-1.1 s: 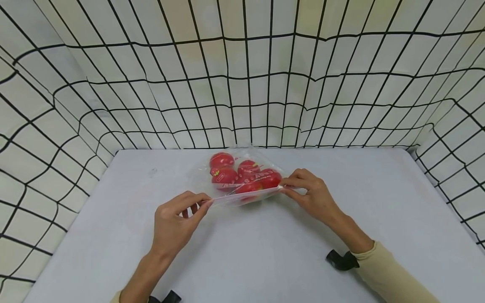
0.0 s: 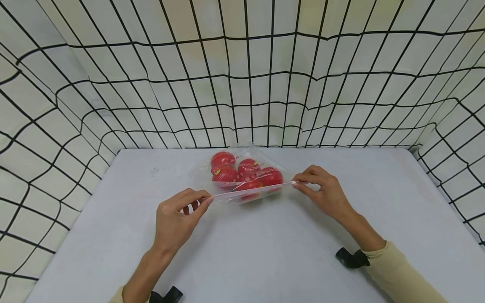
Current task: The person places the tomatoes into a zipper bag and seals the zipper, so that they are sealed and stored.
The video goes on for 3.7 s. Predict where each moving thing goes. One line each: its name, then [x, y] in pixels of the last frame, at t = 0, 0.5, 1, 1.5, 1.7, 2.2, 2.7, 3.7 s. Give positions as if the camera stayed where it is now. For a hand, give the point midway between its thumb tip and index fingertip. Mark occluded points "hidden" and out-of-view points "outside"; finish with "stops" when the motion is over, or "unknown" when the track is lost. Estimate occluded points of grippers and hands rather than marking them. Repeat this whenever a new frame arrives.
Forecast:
clear zipper bag of tomatoes: [244, 176] [244, 175] [244, 176] [246, 177] [247, 177] [251, 180] [258, 185] [270, 187]
left hand: [203, 198] [203, 198] [204, 201] [212, 204] [220, 208] [243, 216] [268, 220] [241, 193]
right hand: [284, 185] [290, 183] [294, 183] [297, 181] [298, 178] [292, 181] [287, 188] [295, 174]

